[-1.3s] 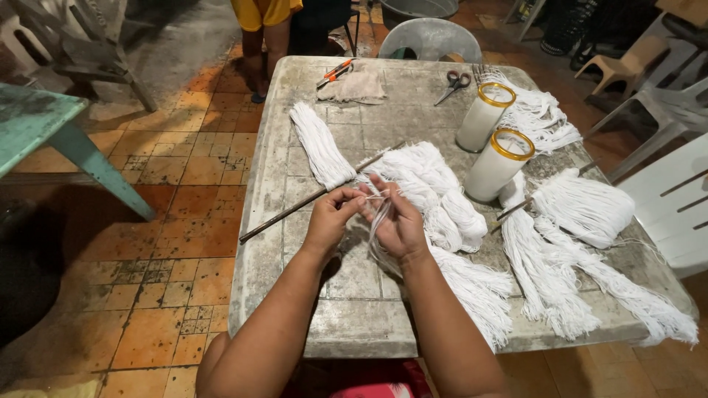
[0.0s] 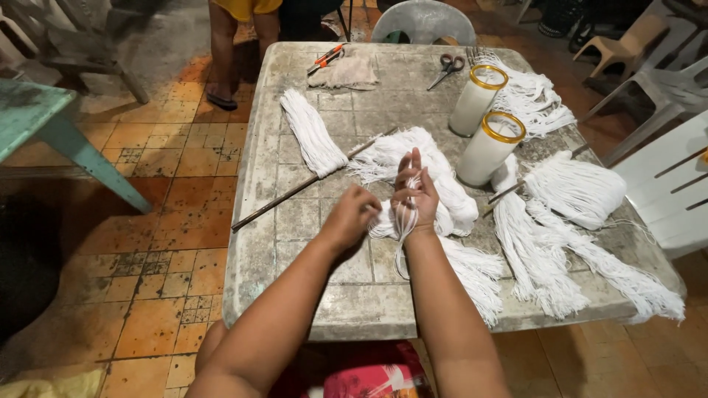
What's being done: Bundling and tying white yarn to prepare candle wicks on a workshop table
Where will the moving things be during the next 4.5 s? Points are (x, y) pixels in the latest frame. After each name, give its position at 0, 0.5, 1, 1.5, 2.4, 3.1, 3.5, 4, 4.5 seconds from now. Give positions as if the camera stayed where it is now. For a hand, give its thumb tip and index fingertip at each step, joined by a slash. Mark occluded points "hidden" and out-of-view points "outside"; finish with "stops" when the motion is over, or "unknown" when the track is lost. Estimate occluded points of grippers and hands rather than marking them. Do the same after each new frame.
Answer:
small looped bunch of white yarn strands: (405, 219) (401, 213) (361, 211) (382, 215) (367, 219) (377, 217) (375, 217) (373, 218) (390, 212)
left hand: (378, 216)/(382, 214) (148, 174)/(138, 175) (333, 207)/(338, 200) (301, 210)/(303, 203) (350, 222)/(355, 193) (258, 248)/(257, 244) (272, 248)/(268, 246) (304, 250)/(296, 252) (269, 243)/(272, 239)
right hand: (424, 168)/(416, 149) (413, 166)/(407, 153) (343, 211)/(332, 189) (382, 172)/(381, 169) (352, 212)/(347, 212) (390, 172)/(389, 176) (388, 173)/(388, 176) (386, 173)/(385, 175) (411, 161)/(412, 166)

